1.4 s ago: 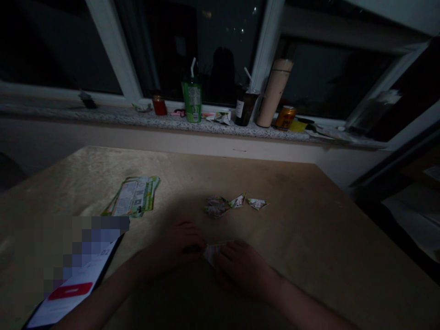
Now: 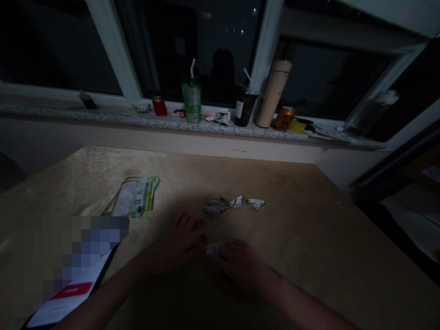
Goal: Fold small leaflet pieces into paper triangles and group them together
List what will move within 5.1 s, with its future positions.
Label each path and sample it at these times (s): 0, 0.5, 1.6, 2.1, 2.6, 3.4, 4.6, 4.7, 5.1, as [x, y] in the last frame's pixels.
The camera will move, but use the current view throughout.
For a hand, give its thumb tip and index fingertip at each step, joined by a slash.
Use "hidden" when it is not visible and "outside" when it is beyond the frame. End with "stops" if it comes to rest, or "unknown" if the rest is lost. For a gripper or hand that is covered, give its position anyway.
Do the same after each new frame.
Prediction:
folded white and green leaflet piece: [212, 250] [211, 249] [211, 250] [211, 250] [217, 253] [218, 254] [217, 258] stops
left hand: [204, 247]/[207, 242] [201, 246]/[207, 242] [197, 247]/[207, 243] [197, 247]/[207, 243] [203, 250]/[209, 239] [210, 254]/[208, 243] [197, 256]/[222, 246] stops
right hand: [215, 276]/[207, 264] [212, 276]/[205, 261] [210, 275]/[206, 262] [212, 277]/[210, 268] [238, 257]/[220, 242] [235, 256]/[226, 246] [235, 258]/[222, 255] stops

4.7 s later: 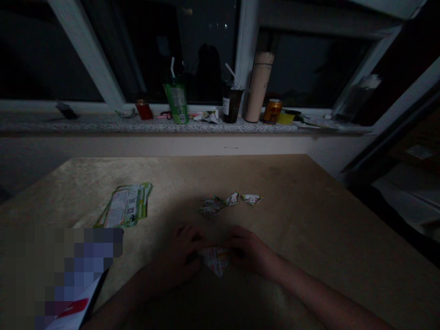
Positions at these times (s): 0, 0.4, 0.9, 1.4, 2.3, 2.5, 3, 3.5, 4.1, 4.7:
left hand: [193, 258]/[218, 244] [194, 256]/[219, 247] [195, 258]/[220, 252] [204, 264]/[217, 259] [230, 308]/[219, 267] [229, 310]/[220, 267] [227, 311]/[220, 266] [223, 306]/[223, 264] [224, 304]/[224, 261] [226, 311]/[223, 262]
right hand: [234, 255]/[222, 255] [233, 255]/[221, 255] [231, 254]/[221, 256] [229, 256]/[226, 258] [225, 265]/[220, 258] [222, 270]/[220, 261] [225, 269]/[216, 255] [230, 266]/[225, 255] [237, 255]/[233, 254] [231, 262]/[226, 257]

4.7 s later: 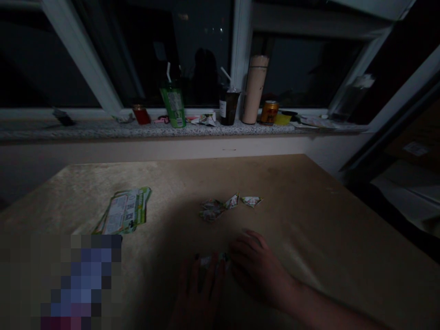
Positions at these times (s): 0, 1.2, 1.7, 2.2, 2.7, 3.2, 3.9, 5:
folded white and green leaflet piece: [215, 261] [224, 266] [224, 263] [223, 252] [223, 250] stops
left hand: [229, 318]/[224, 266] [225, 295]/[224, 265] [214, 272]/[220, 269] [209, 260]/[220, 251] [205, 256]/[221, 240] [218, 282]/[232, 252] [225, 301]/[233, 254] [230, 306]/[235, 255]
right hand: [233, 266]/[227, 261] [232, 267]/[223, 258] [233, 261]/[227, 257] [238, 252]/[239, 256] [238, 251]/[240, 254] [239, 250]/[240, 254] [237, 252]/[238, 254] [240, 259]/[240, 264]

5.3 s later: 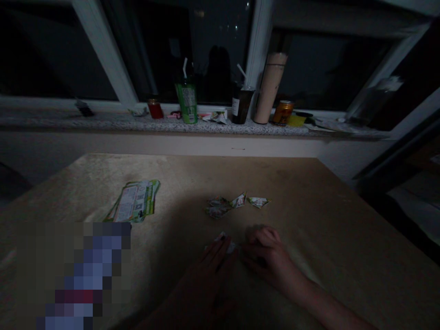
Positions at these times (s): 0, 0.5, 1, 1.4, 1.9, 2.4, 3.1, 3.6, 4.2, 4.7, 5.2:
left hand: [231, 303]/[239, 253] [231, 304]/[239, 251] [233, 307]/[239, 253] [233, 309]/[239, 253] [233, 306]/[240, 255] [232, 303]/[238, 255] [234, 305]/[240, 257] [230, 288]/[232, 245] [204, 253]/[201, 243] [203, 252]/[203, 246] [204, 253]/[207, 250]
right hand: [246, 258]/[240, 254] [246, 265]/[242, 265] [244, 261]/[238, 259] [244, 259]/[236, 256] [244, 263]/[238, 259] [241, 261]/[234, 254] [246, 260]/[238, 258] [239, 263]/[226, 252] [236, 267]/[225, 259] [236, 267]/[224, 260] [232, 288]/[216, 258]

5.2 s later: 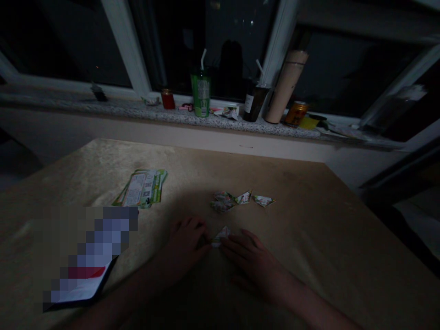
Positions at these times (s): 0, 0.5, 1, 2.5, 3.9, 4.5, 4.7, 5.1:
left hand: [206, 244]/[209, 242] [209, 245]/[212, 248] [209, 245]/[213, 249] [206, 238]/[211, 236] [207, 237]/[211, 233] [205, 238]/[211, 234] [205, 240]/[212, 235] [211, 247]/[217, 236]
right hand: [232, 279]/[219, 250] [230, 280]/[218, 249] [226, 263]/[215, 250] [226, 253]/[217, 249] [223, 253]/[219, 251] stops

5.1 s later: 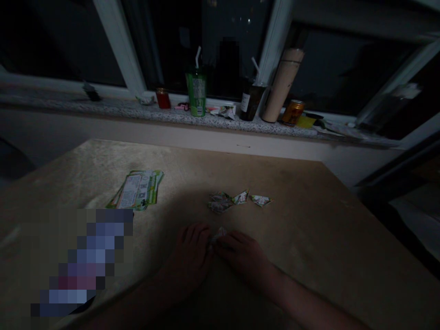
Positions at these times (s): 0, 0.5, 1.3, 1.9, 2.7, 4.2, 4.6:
left hand: [208, 248]/[214, 237] [213, 248]/[213, 239] [216, 246]/[218, 245] [216, 245]/[220, 217] [209, 237]/[223, 225] [216, 253]/[224, 226] [214, 248]/[221, 227]
right hand: [219, 255]/[214, 250] [224, 248]/[236, 233] [226, 240]/[227, 227] [221, 241]/[221, 223] [229, 243]/[217, 230] [221, 253]/[227, 231] [222, 240]/[235, 251]

